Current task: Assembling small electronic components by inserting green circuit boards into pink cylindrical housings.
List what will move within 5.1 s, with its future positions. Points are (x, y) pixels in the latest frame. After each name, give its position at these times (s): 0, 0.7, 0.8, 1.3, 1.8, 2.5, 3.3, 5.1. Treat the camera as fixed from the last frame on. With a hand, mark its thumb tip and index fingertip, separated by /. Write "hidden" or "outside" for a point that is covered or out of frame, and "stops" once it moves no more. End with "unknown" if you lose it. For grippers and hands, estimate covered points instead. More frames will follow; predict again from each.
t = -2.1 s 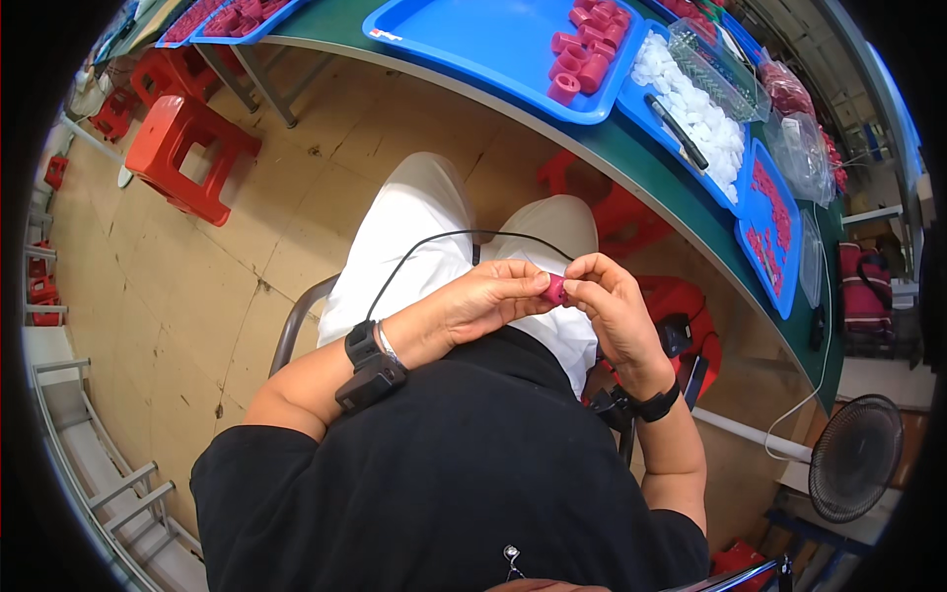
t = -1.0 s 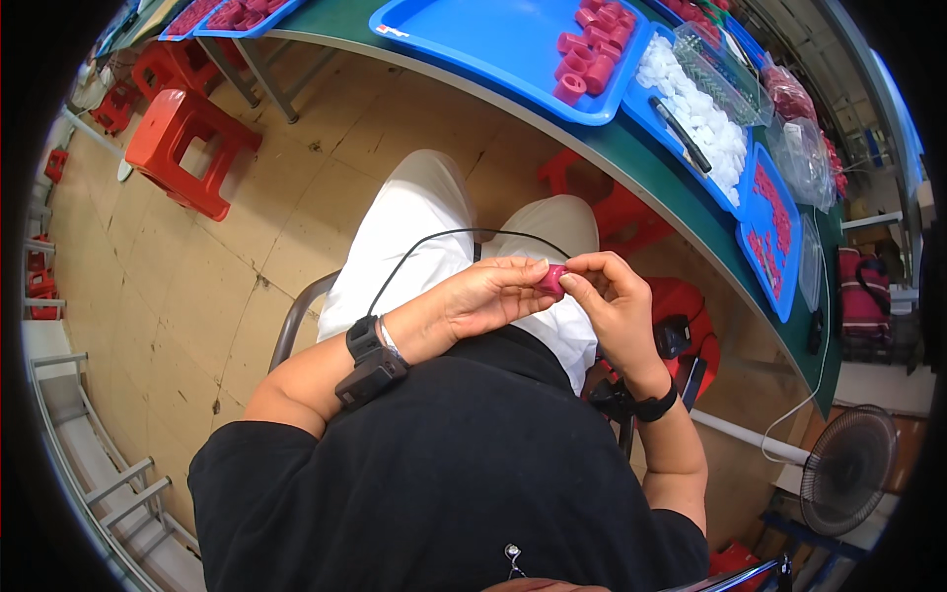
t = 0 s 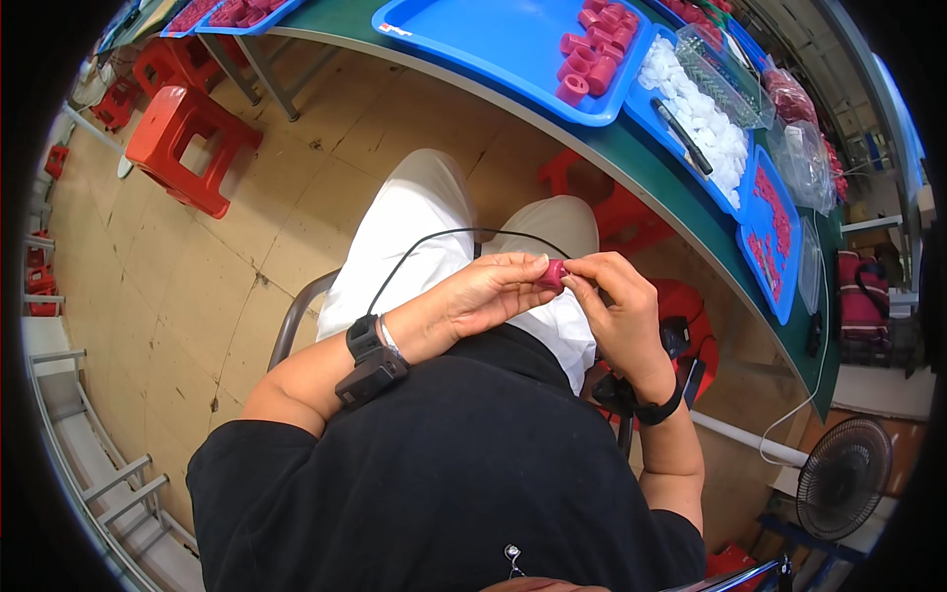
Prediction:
pink cylindrical housing with insert: (552, 274) (557, 274) (558, 273) (556, 273) (555, 273) (555, 302) (545, 322) (547, 288)
left hand: (539, 255)/(555, 269) (541, 259)/(556, 269) (542, 260)/(556, 269) (541, 260)/(556, 268) (543, 262)/(550, 271) (546, 282)/(545, 294) (538, 311)/(539, 321) (545, 299)/(537, 298)
right hand: (575, 278)/(576, 269) (576, 278)/(581, 273) (576, 279)/(581, 274) (572, 278)/(575, 271) (572, 279)/(577, 273) (567, 300)/(572, 290) (553, 321)/(543, 307) (557, 297)/(556, 303)

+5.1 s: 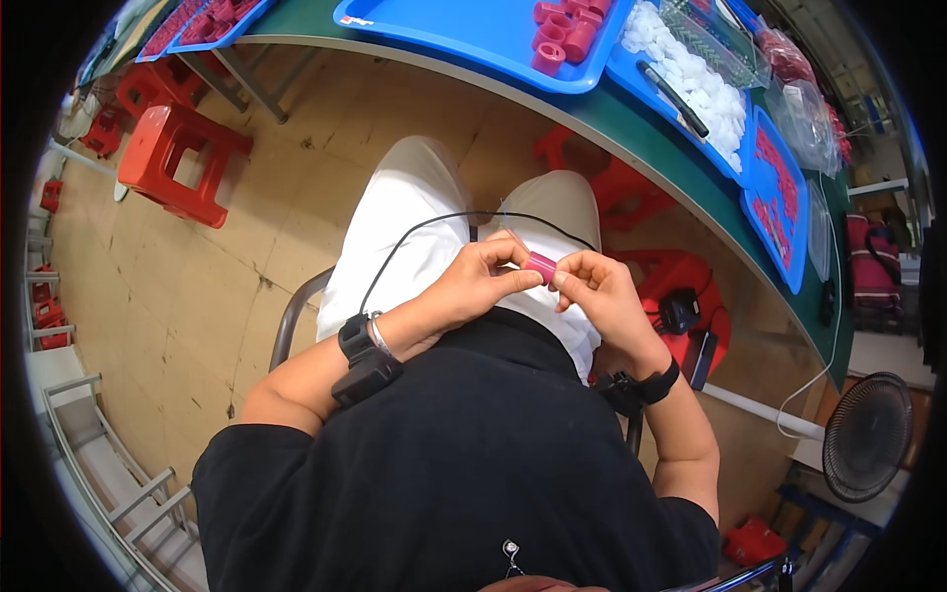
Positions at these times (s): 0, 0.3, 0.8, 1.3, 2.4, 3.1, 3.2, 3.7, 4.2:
pink cylindrical housing with insert: (542, 268) (535, 257) (545, 247) (565, 255) (543, 262) (538, 261) (537, 260) (539, 255) (550, 234)
left hand: (540, 279)/(532, 279) (518, 243)/(535, 254) (532, 246)/(542, 253) (556, 264)/(562, 247) (541, 260)/(557, 249) (523, 232)/(554, 254) (522, 231)/(553, 253) (526, 235)/(547, 247) (550, 240)/(558, 223)
right hand: (554, 277)/(553, 283) (558, 271)/(554, 263) (544, 261)/(557, 234) (565, 277)/(573, 236) (545, 276)/(553, 247) (537, 283)/(550, 241) (537, 285)/(553, 243) (552, 260)/(560, 252) (571, 238)/(570, 238)

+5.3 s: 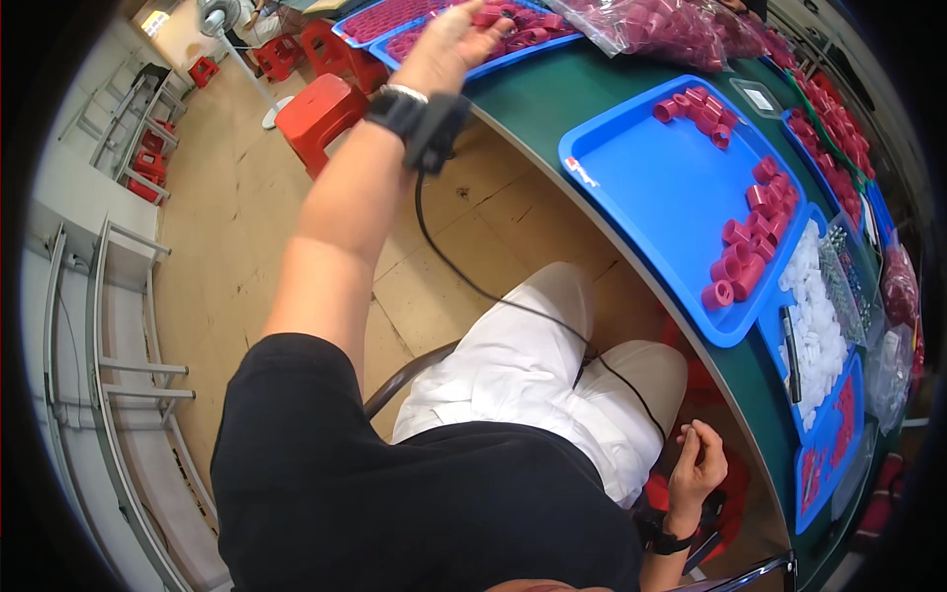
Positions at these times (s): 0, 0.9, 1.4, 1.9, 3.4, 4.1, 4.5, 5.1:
empty pink cylindrical housing: hidden hidden hidden (704, 221) (658, 425) (632, 442) (694, 373) (717, 178)
strip of green wired circuit boards: hidden hidden hidden hidden (693, 455) (647, 460) (672, 466) (667, 461)
left hand: (468, 7)/(478, 15) (574, 11)/(580, 18) (742, 242)/(744, 230) (732, 245)/(726, 238) (666, 428)/(675, 419) (631, 462)/(651, 438) (692, 402)/(711, 372) (815, 339)/(821, 329)
right hand: (695, 431)/(695, 424) (723, 441)/(729, 434) (871, 387)/(870, 374) (854, 285)/(856, 267) (702, 444)/(689, 433) (662, 450)/(646, 438) (687, 457)/(671, 445) (678, 455)/(665, 447)

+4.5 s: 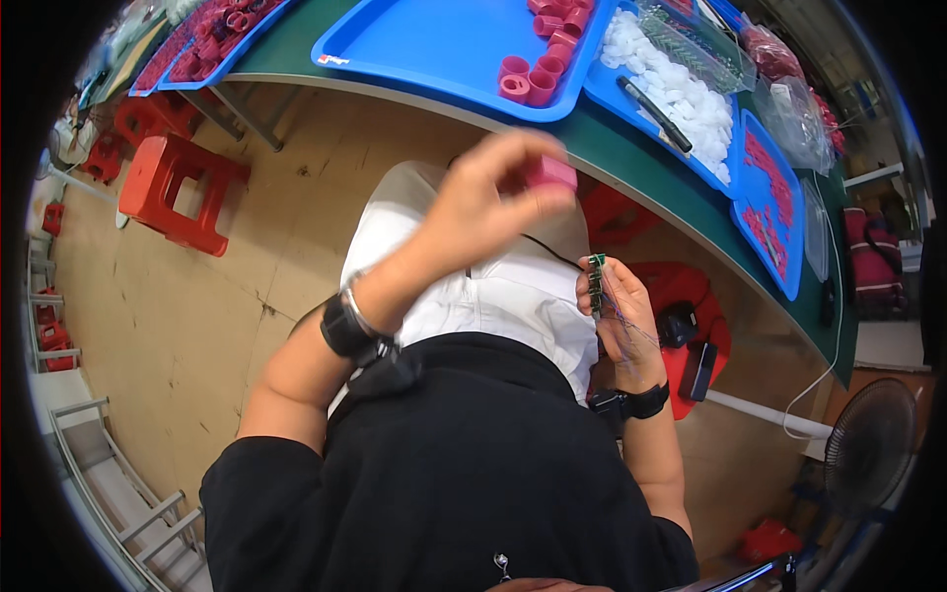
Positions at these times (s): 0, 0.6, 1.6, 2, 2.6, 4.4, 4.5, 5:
empty pink cylindrical housing: (550, 176) outside stops
strip of green wired circuit boards: (596, 284) (589, 282) (624, 278) (603, 284) (601, 278) (597, 277) stops
white plastic disc: hidden hidden (598, 228) (580, 262) (570, 267) (589, 260) stops
left hand: (557, 195)/(558, 156) (676, 93)/(678, 83) (607, 226)/(609, 217) (573, 267)/(584, 250) (579, 275)/(576, 255) (582, 267)/(584, 242) (581, 267)/(586, 242) (585, 269)/(593, 239)
right hand: (606, 266)/(581, 264) (595, 269)/(576, 270) (641, 266)/(615, 253) (611, 271)/(594, 256) (610, 270)/(597, 264) (605, 275)/(604, 265) stops

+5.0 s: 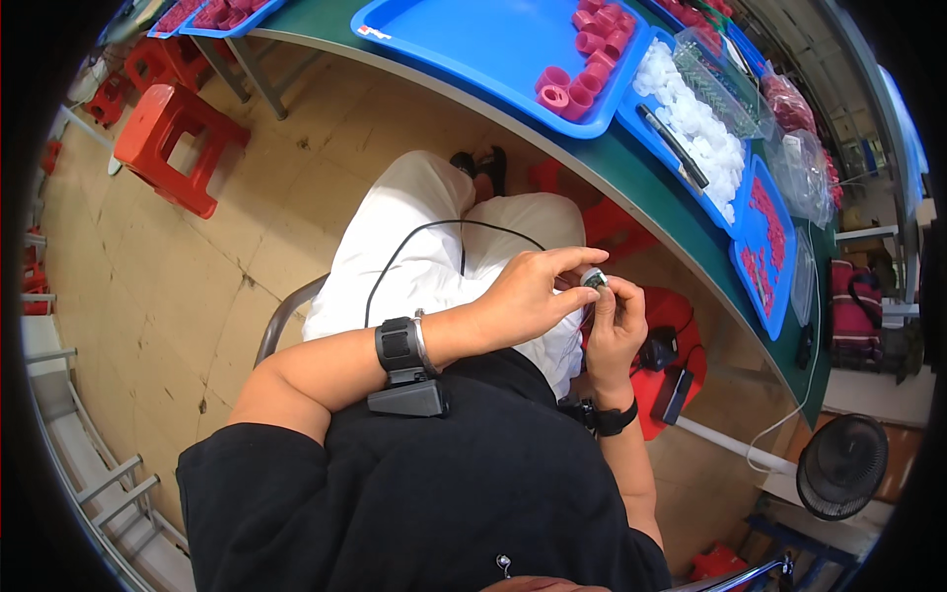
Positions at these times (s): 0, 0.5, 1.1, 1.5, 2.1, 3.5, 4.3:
strip of green wired circuit boards: (596, 290) (596, 299) (642, 223) (702, 236) (708, 216) (637, 268) (612, 274)
white plastic disc: (592, 277) (578, 273) (512, 22) stops
small round green wired circuit board: hidden (582, 279) (505, 21) (513, 30) stops
white plastic disc: hidden hidden hidden hidden hidden (619, 263) (590, 252)
left hand: (590, 288)/(601, 260) (581, 284)/(586, 274) (505, 24)/(515, 14) (627, 83)/(638, 80) (682, 145)/(689, 137) (611, 264)/(623, 251) (588, 248)/(595, 252)
right hand: (602, 289)/(604, 285) (586, 299)/(596, 286) (639, 227)/(649, 209) (705, 238)/(709, 225) (710, 216)/(713, 206) (640, 272)/(636, 253) (616, 280)/(619, 266)

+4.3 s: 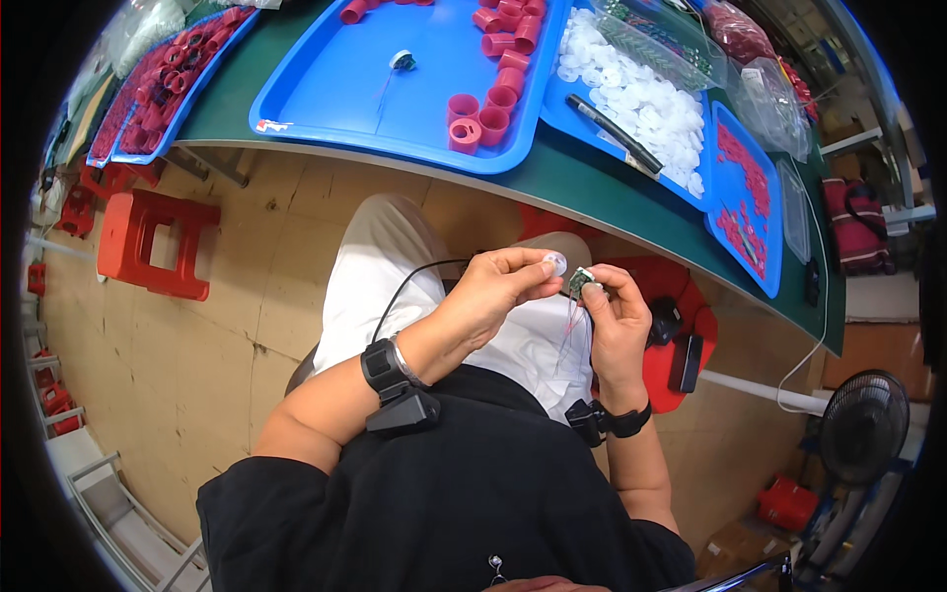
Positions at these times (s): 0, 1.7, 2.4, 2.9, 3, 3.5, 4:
strip of green wired circuit boards: (580, 283) (579, 284) (578, 286) (617, 264) (623, 265) (603, 277) (605, 273)
white plastic disc: (555, 263) (571, 274) (574, 279) (474, 167) (454, 147) (368, 69) (368, 69)
small round green wired circuit board: hidden hidden (567, 281) (470, 171) (450, 152) (370, 76) (370, 76)
left hand: (549, 264)/(560, 261) (565, 276)/(576, 270) (563, 279)/(570, 265) (386, 65)/(379, 45) (428, 52)/(424, 26) (596, 90)/(602, 89) (612, 82)/(608, 75)
right hand: (585, 289)/(586, 273) (582, 288)/(591, 279) (580, 294)/(585, 277) (628, 259)/(616, 242) (635, 259)/(624, 241) (616, 275)/(603, 256) (614, 272)/(603, 248)

